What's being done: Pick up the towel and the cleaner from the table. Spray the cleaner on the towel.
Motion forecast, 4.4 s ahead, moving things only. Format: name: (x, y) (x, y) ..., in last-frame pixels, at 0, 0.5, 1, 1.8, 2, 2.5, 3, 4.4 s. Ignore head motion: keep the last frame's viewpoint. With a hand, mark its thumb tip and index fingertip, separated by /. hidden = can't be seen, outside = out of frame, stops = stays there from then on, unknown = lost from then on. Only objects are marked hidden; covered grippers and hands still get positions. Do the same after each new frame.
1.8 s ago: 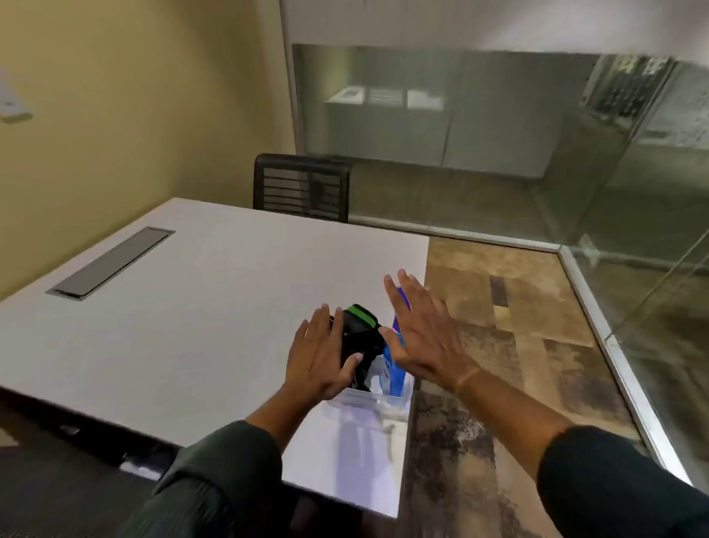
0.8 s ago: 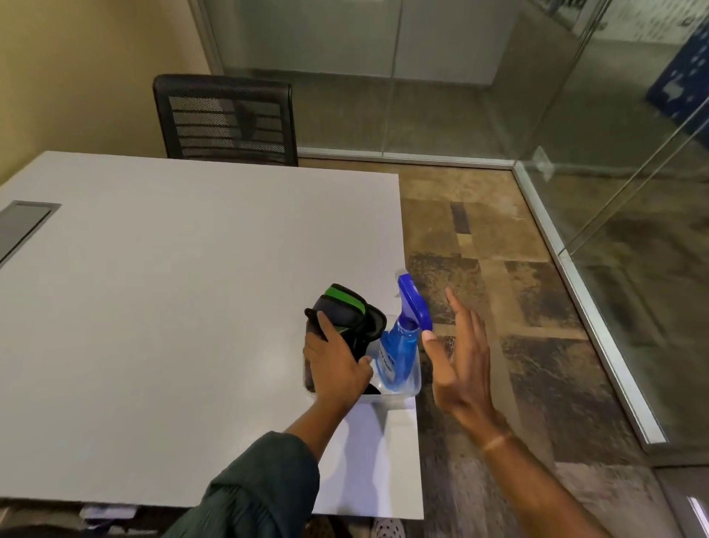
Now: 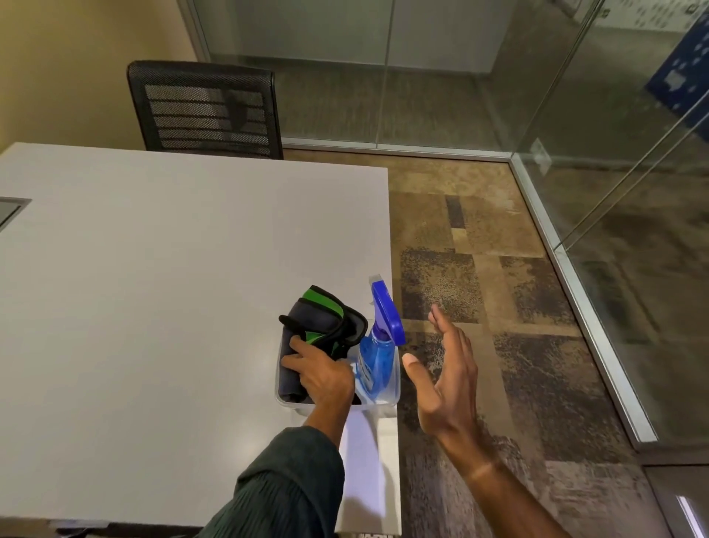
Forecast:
dark gray towel with green stripe: (318, 334) (320, 332) (315, 328) (247, 315) (237, 300) (208, 251) (217, 250) (206, 263)
blue cleaner spray bottle: (378, 347) (378, 347) (376, 349) (382, 335) (384, 326) (407, 317) (406, 314) (375, 310)
left hand: (341, 365)/(299, 341) (335, 364)/(309, 348) (309, 329)/(309, 329) (228, 273)/(235, 266) (225, 244)/(223, 245) (169, 155)/(171, 156) (175, 151)/(181, 150) (170, 171)/(177, 171)
right hand: (409, 352)/(435, 301) (388, 354)/(410, 308) (358, 334)/(370, 326) (360, 286)/(359, 289) (346, 266)/(341, 273) (372, 276)/(340, 255) (374, 272)/(336, 260) (350, 274)/(331, 237)

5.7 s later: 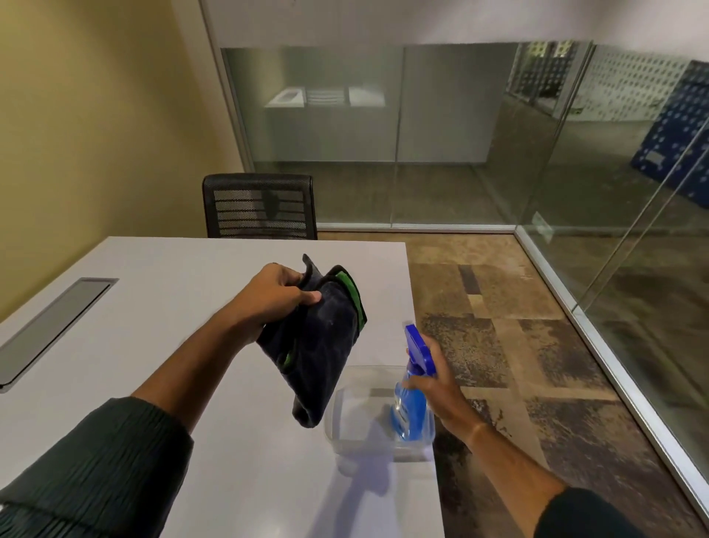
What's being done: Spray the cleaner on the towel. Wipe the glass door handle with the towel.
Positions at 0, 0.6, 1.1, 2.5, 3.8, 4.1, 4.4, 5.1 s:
dark gray towel with green stripe: (318, 338) (335, 320) (342, 313) outside outside outside hidden outside
left hand: (319, 293)/(323, 295) (351, 282)/(361, 283) (378, 276)/(383, 275) outside/(702, 213) outside outside outside outside
right hand: (399, 382)/(411, 339) (375, 292)/(373, 210) (373, 291)/(386, 281) outside outside outside unknown

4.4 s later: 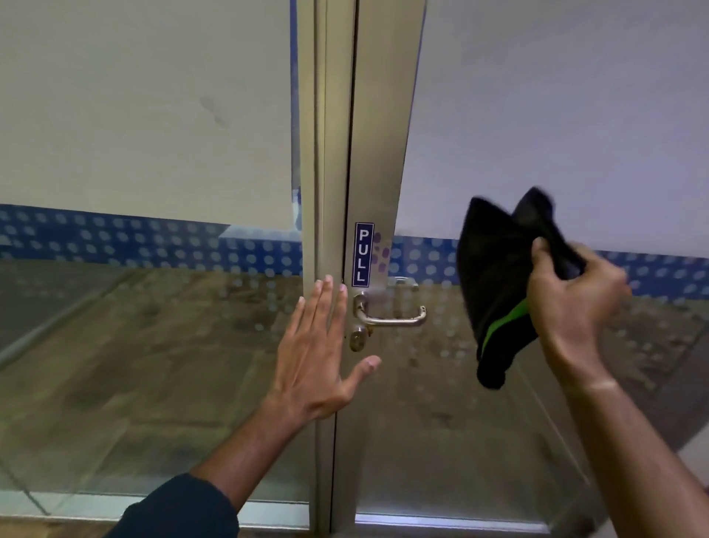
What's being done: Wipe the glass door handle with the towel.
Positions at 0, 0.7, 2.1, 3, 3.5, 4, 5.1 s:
dark gray towel with green stripe: (506, 280) (424, 233) (428, 236) (421, 242) (416, 247) (416, 255) (433, 240)
left hand: (377, 352)/(337, 284) (355, 279)/(341, 232) (349, 265)/(340, 232) (350, 266)/(340, 232) (357, 269)/(340, 232) (362, 270)/(339, 234) (349, 268)/(339, 233)
right hand: (549, 238)/(548, 242) (385, 259)/(380, 234) (399, 262)/(379, 245) (399, 277)/(377, 258) (393, 279)/(378, 270) (396, 288)/(382, 282) (410, 277)/(401, 244)

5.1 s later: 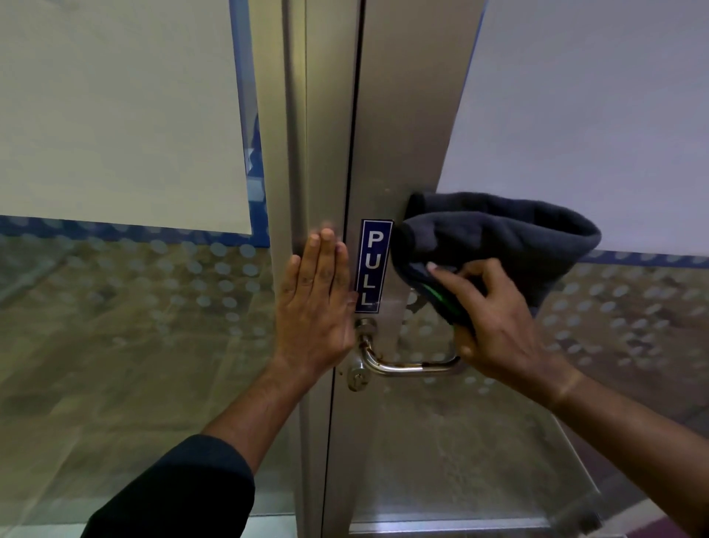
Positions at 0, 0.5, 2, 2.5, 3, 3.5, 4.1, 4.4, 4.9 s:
dark gray towel with green stripe: (493, 250) (449, 265) (440, 343) (438, 350) (442, 349) (447, 356) (457, 358) (476, 350) (484, 354)
left hand: (350, 289)/(335, 238) (363, 298)/(338, 238) (338, 293)/(332, 247) (343, 295)/(331, 250) (342, 296)/(329, 251) (341, 294)/(331, 250) (343, 294)/(331, 250) (340, 292)/(329, 250) (333, 299)/(325, 262)
right hand: (451, 308)/(437, 255) (418, 325)/(381, 305) (356, 373)/(361, 359) (364, 376)/(369, 336) (379, 381)/(373, 346) (376, 379)/(371, 348) (389, 384)/(378, 349) (423, 383)/(414, 353) (433, 380)/(423, 352)

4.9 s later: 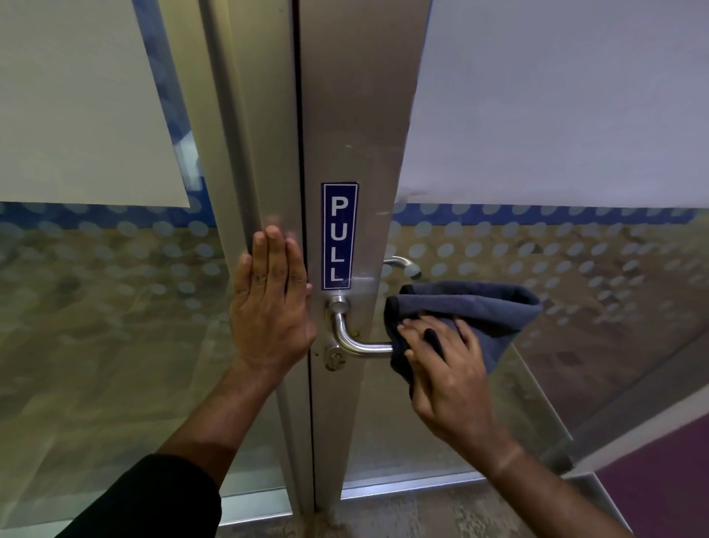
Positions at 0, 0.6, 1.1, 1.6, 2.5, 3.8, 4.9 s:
dark gray towel with green stripe: (463, 324) (454, 333) (454, 332) (455, 335) (456, 342) (435, 329) (443, 247)
right hand: (412, 355)/(400, 326) (410, 355)/(416, 325) (397, 373)/(417, 318) (431, 373)/(421, 302) (436, 379)/(434, 299) (395, 376)/(396, 297) (388, 274)/(420, 210)

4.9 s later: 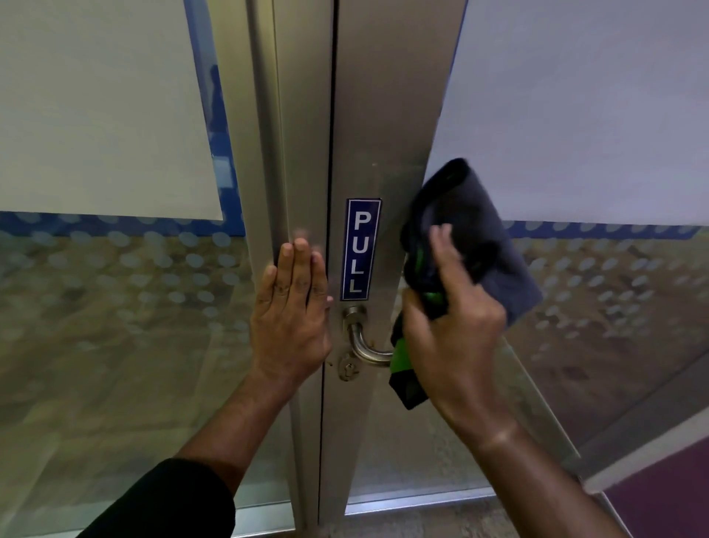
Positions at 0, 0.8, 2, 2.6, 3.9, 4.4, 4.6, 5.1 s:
dark gray towel with green stripe: (463, 261) (523, 345) (407, 392) (414, 380) (426, 375) (425, 374) (421, 400) (393, 389)
left hand: (322, 289)/(308, 248) (323, 290)/(309, 249) (327, 343)/(313, 307) (329, 366)/(313, 340) (326, 377)/(311, 350) (325, 375)/(309, 352) (320, 377)/(311, 353) (318, 381)/(310, 351)
right hand: (408, 286)/(441, 226) (532, 318)/(558, 278) (383, 393)/(393, 369) (361, 371)/(370, 345) (376, 365)/(376, 341) (375, 366)/(377, 345) (378, 388)/(373, 369) (326, 396)/(327, 366)

